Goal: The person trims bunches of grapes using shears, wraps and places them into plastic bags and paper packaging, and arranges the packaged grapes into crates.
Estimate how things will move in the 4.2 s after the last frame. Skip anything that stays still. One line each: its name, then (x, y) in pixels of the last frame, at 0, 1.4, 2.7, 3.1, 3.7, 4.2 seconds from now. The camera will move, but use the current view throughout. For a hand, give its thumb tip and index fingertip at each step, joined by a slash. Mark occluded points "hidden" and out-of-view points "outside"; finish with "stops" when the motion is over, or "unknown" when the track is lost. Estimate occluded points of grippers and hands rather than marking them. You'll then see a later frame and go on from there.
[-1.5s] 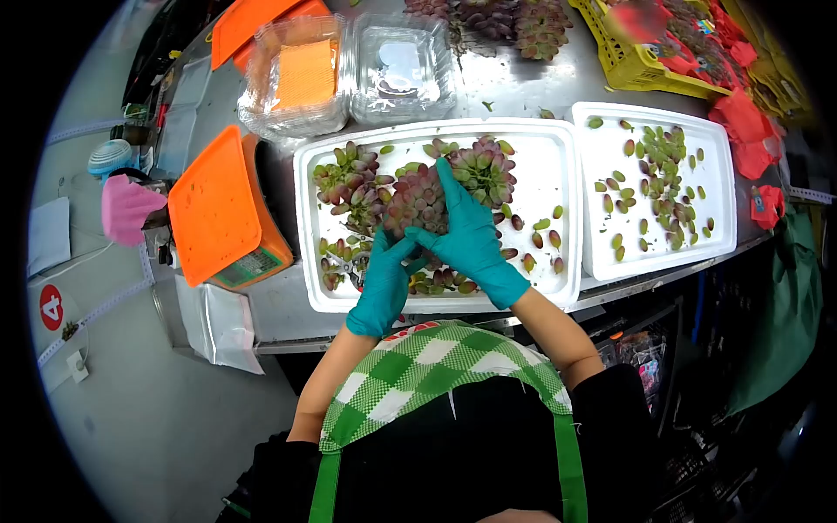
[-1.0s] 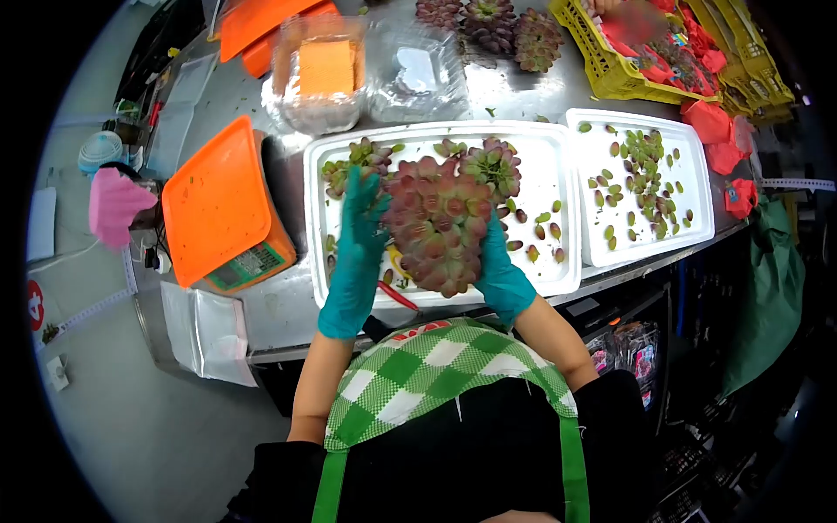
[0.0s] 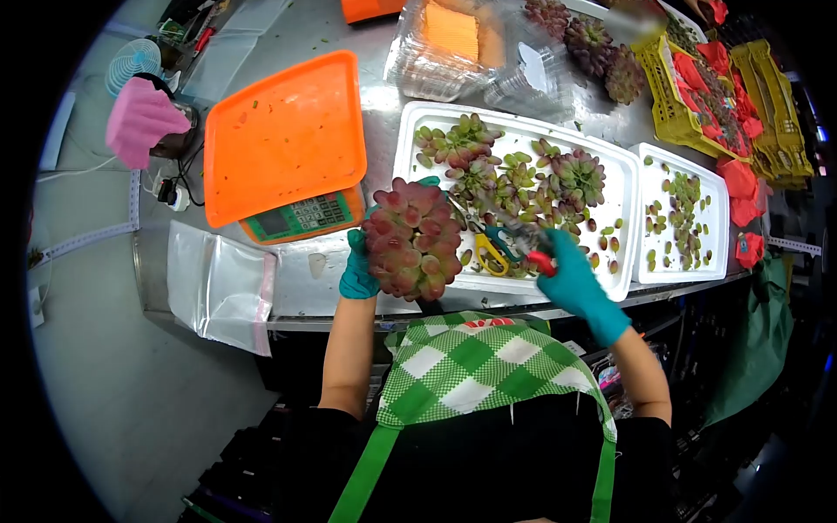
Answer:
large reddish succulent cluster: (412, 239) (436, 246) (429, 243) (440, 247) stops
red-handled pruning shears: (526, 245) (534, 246) (562, 259) (537, 239) (534, 227) (536, 226)
left hand: (353, 228)/(408, 199) (389, 222)/(414, 209) (379, 222)/(409, 208) (389, 230)/(418, 207) (392, 230)/(415, 204) (398, 226)/(426, 202)
right hand: (538, 273)/(542, 234) (569, 279)/(562, 215) (594, 299)/(588, 247) (608, 245)/(577, 203) (582, 232)/(560, 192) (586, 238)/(556, 200)

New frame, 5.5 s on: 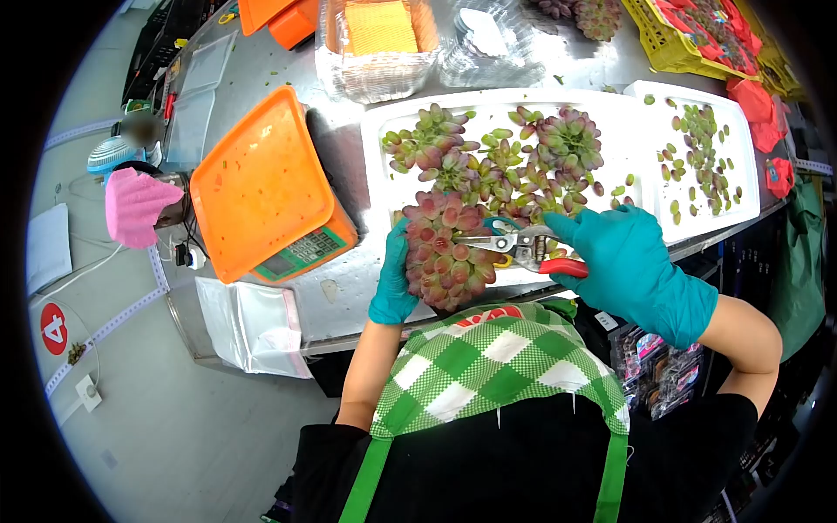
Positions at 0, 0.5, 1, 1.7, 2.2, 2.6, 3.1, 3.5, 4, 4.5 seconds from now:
large reddish succulent cluster: (447, 248) (444, 244) (408, 244) (416, 237) (432, 201) (469, 191) (417, 253) (398, 260) (410, 267) (412, 263)
red-handled pruning shears: (526, 246) (565, 197) (590, 185) (617, 204) stops
yellow and teal handled scissors: (497, 228) (497, 228) (497, 228) (476, 239) (515, 199) (537, 192) (507, 239) (478, 253) (447, 230) (451, 224)
left hand: (396, 229)/(428, 211) (389, 223)/(441, 207) (377, 220)/(404, 188) (351, 237)/(407, 194) (379, 196)/(413, 166) (393, 216)/(386, 159) (348, 232)/(403, 176) (370, 205)/(410, 159) (371, 212)/(405, 178) (378, 212)/(408, 178)
right hand: (569, 280)/(557, 223) (559, 242)/(558, 213) (587, 210)/(617, 173) (488, 244)/(480, 206) (490, 217)/(496, 171) (527, 185)/(492, 163) (473, 284)/(466, 185) (456, 289)/(451, 200) (456, 251)/(427, 203) (440, 253)/(424, 185)

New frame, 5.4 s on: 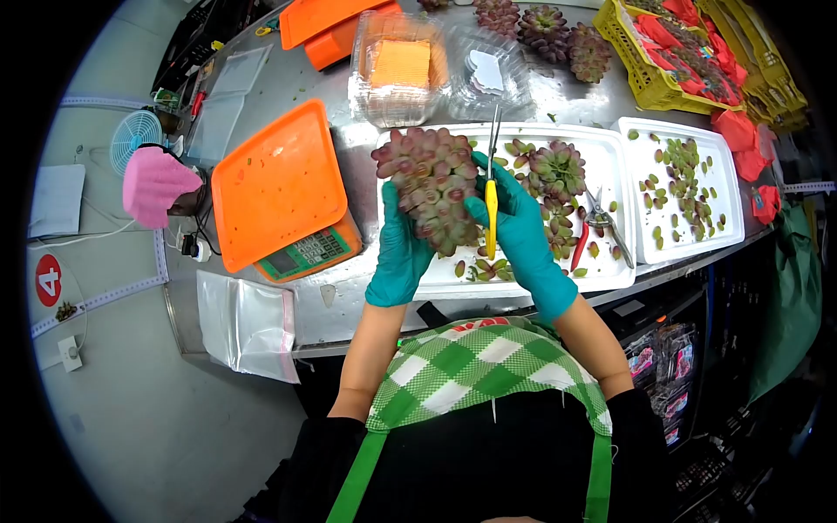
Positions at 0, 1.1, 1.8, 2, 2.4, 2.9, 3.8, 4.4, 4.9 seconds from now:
large reddish succulent cluster: (432, 186) (423, 201) (410, 208) (418, 213) (423, 216) (432, 212) (424, 225) (451, 216) (495, 210)
yellow and teal handled scissors: (490, 186) (434, 233) (510, 215) (501, 215) (476, 222) (488, 223) (508, 198) (520, 200) (557, 215)
left hand: (391, 183)/(423, 160) (375, 210)/(420, 179) (349, 205)/(410, 174) (359, 206)/(411, 178) (360, 210)/(411, 183) (372, 205)/(419, 178) (369, 210)/(418, 176) (389, 210)/(425, 186) (424, 199)/(444, 166)
right hand: (465, 205)/(482, 161) (465, 237)/(421, 192) (545, 225)/(492, 171) (543, 203)/(497, 169) (521, 199)/(499, 167) (519, 212)/(520, 184) (494, 220)/(492, 151) (498, 209)/(510, 168) (545, 209)/(527, 192)

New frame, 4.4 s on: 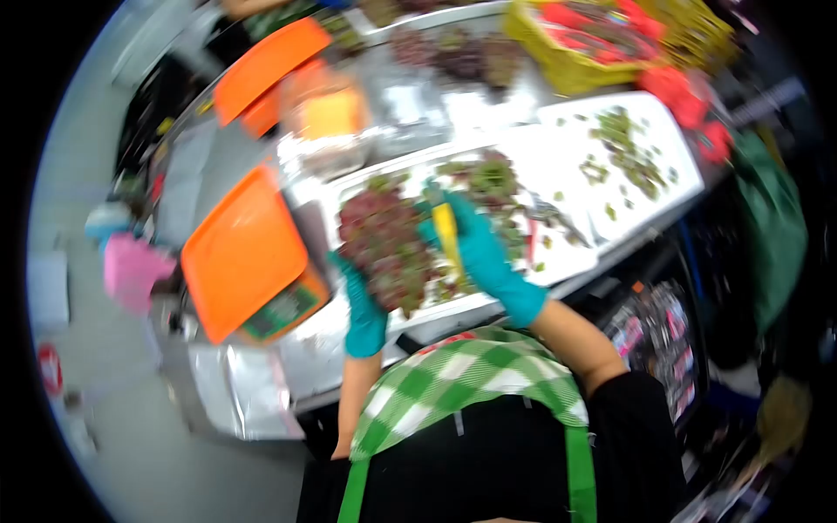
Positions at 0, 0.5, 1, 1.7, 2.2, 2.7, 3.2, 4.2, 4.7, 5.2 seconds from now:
large reddish succulent cluster: (386, 246) (424, 231) (374, 251) (357, 239) (346, 230) (342, 231) (351, 215) (351, 211) (360, 214) (362, 217)
yellow and teal handled scissors: (442, 216) (483, 219) (422, 216) (431, 260) (424, 253) (433, 249) (458, 241) (456, 235) (449, 246) (449, 251)
left hand: (330, 254)/(361, 225) (349, 236)/(368, 204) (334, 257)/(369, 219) unknown
right hand: (423, 229)/(428, 189) (468, 217)/(450, 206) (404, 237)/(407, 202) (449, 273)/(424, 237) (454, 251)/(418, 220) (463, 253)/(425, 220) (481, 254)/(457, 222) (469, 251)/(459, 223) (454, 260)/(453, 232) (459, 263)/(453, 241)

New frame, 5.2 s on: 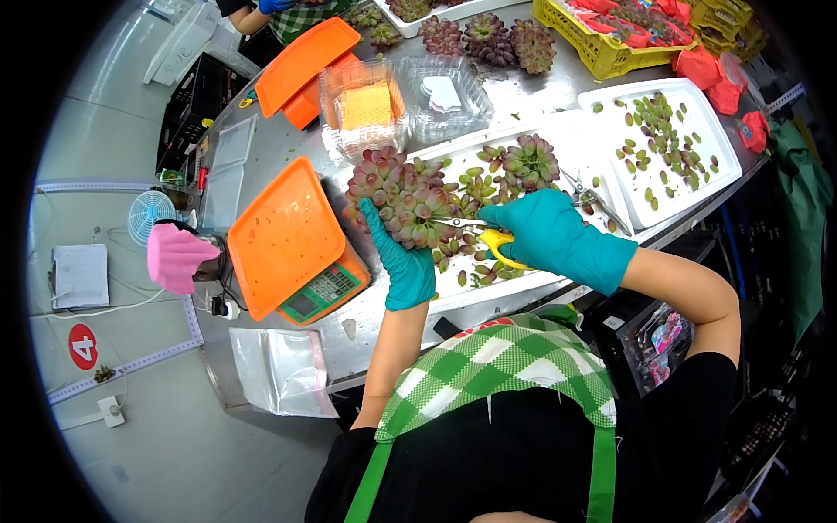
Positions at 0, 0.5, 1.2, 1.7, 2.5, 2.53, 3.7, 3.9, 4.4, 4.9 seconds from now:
large reddish succulent cluster: (399, 196) (401, 191) (401, 196) (397, 201) (394, 204) (395, 204) (385, 199) (368, 199) (381, 209) (386, 210)
yellow and teal handled scissors: (484, 229) (498, 206) (427, 217) (429, 209) (458, 207) (458, 205) (432, 215) (416, 217) (466, 212) (464, 214)
left hand: (368, 205)/(381, 175) (358, 201)/(383, 171) (373, 207)/(397, 188) (363, 211)/(389, 185) (354, 212)/(377, 178) (354, 212)/(377, 179) (355, 215)/(373, 186) (356, 221)/(367, 192) (344, 218)/(361, 189) (347, 220)/(367, 190)
right hand: (493, 241)/(489, 220) (523, 213)/(500, 190) (439, 226)/(421, 192) (435, 222)/(420, 191) (484, 190)/(462, 178) (484, 191)/(462, 179) (440, 232)/(425, 194) (417, 234)/(412, 196) (461, 227)/(441, 177) (493, 205)/(446, 180)

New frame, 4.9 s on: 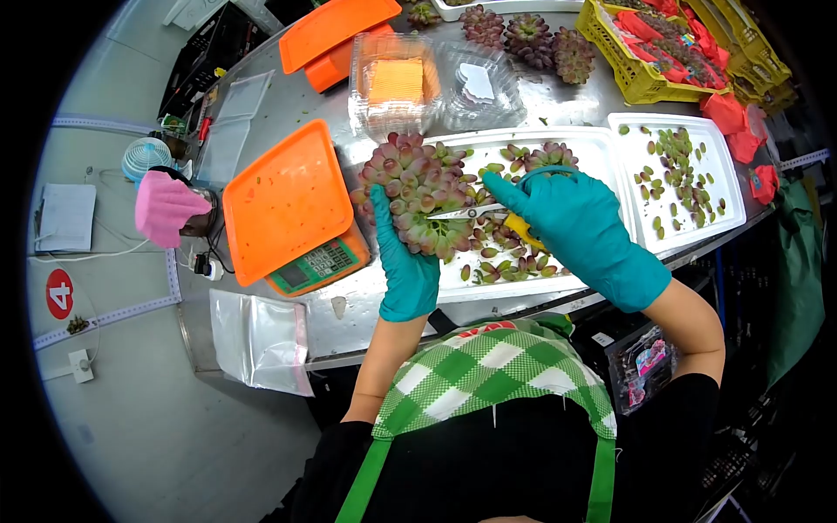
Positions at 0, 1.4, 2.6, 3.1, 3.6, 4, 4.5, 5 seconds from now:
large reddish succulent cluster: (415, 192) (430, 194) (423, 209) (429, 213) (428, 216) (429, 216) stops
yellow and teal handled scissors: (502, 213) (499, 179) (516, 207) (504, 207) (500, 207) (506, 210) (516, 204) (512, 201)
left hand: (373, 196)/(396, 168) (394, 208)/(411, 179) (388, 232)/(409, 203) (404, 234)/(411, 205) (390, 235)/(417, 209) (399, 235)/(417, 207) unknown
right hand: (530, 209)/(492, 174) (483, 194)/(477, 138) (555, 192)/(522, 156) (559, 189)/(508, 156) (553, 190)/(503, 156) (561, 195)/(515, 161) (573, 188)/(521, 154) (566, 181)/(511, 154)

